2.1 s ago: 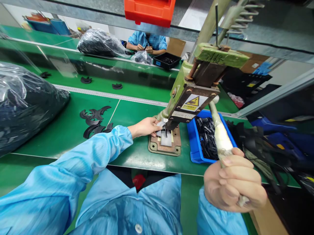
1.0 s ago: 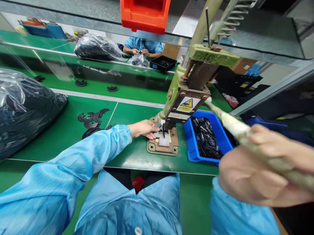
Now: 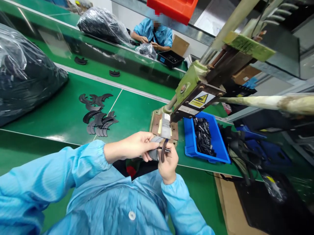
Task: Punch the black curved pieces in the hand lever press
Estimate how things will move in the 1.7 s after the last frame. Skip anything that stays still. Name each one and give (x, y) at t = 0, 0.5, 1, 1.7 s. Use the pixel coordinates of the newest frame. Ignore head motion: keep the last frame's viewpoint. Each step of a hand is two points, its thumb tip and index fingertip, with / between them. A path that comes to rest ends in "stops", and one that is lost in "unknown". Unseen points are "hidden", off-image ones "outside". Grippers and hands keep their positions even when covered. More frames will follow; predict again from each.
flat black curved piece: (155, 147) (152, 146) (155, 139) (150, 150)
thin black curved strip: (164, 149) (160, 149) (158, 151) (154, 153)
left hand: (167, 145)/(155, 148) (162, 140)/(153, 141) (164, 143)/(154, 139) (150, 146)/(140, 145)
right hand: (159, 148)/(159, 148) (160, 150)/(158, 146) (159, 145)/(158, 143) (154, 154)/(155, 150)

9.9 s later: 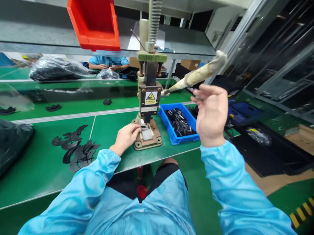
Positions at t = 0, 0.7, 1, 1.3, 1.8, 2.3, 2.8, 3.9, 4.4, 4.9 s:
tape-wrapped press lever: (195, 77) (178, 113) (177, 115) (178, 116) (177, 115) (177, 117) (177, 117) (177, 117) (178, 116) (178, 115)
flat black curved piece: hidden hidden (75, 128) (88, 128) (109, 130) (129, 131) (133, 128) (143, 128) stops
left hand: (140, 129)/(140, 128) (142, 130)/(146, 129) (135, 129)/(139, 124) (92, 123)/(89, 119) (89, 125)/(90, 123) (126, 131)/(126, 127) (133, 122)/(131, 126) (145, 126)/(144, 126) (107, 136)/(108, 134) (77, 133)/(74, 133)
right hand: (214, 95)/(208, 89) (187, 123)/(187, 131) (179, 133)/(182, 138) (181, 136)/(182, 139) (180, 134)/(181, 138) (181, 136)/(180, 139) stops

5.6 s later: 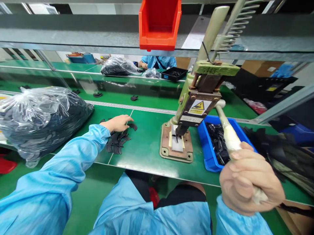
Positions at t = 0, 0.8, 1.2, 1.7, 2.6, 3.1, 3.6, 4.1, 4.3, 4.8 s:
tape-wrapped press lever: (233, 140) (233, 139) (247, 147) (235, 148) (240, 144) (237, 142) (236, 141) stops
flat black curved piece: (132, 125) (142, 122) hidden hidden (172, 134) stops
left hand: (129, 125)/(133, 121) (140, 127)/(141, 124) unknown
right hand: (240, 176)/(235, 179) (241, 173)/(236, 177) (253, 189)/(232, 184) (210, 187)/(216, 178) (242, 180)/(235, 183) (239, 177)/(235, 181) (241, 179)/(236, 181) (241, 180)/(236, 183) (241, 181)/(236, 183) (244, 179)/(239, 185)

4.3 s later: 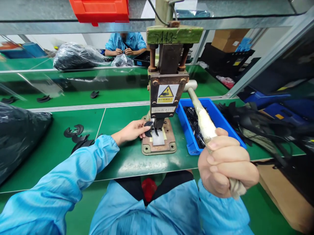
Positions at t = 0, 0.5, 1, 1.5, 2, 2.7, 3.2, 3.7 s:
tape-wrapped press lever: (208, 127) (206, 126) (207, 126) hidden (311, 35) stops
flat black curved piece: (156, 132) (156, 132) (156, 132) (154, 130) (151, 186) (161, 202) (150, 190) (151, 189)
flat black curved piece: (149, 128) (149, 128) (149, 128) (147, 132) (139, 177) (146, 201) (140, 197) (144, 188)
left hand: (152, 128)/(147, 129) (153, 129)/(148, 130) (155, 129)/(150, 130) (154, 130)/(150, 133) (140, 186)/(138, 184) (149, 204)/(148, 199) (142, 193)/(139, 185) (143, 182)/(141, 180)
right hand: (216, 175)/(213, 172) (219, 173)/(216, 173) (214, 169)/(214, 170) unknown

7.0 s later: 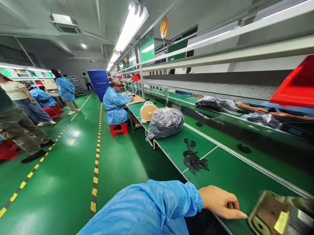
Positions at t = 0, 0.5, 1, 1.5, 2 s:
left hand: (249, 226)/(235, 214) (251, 231)/(237, 218) (239, 213)/(233, 211) outside outside

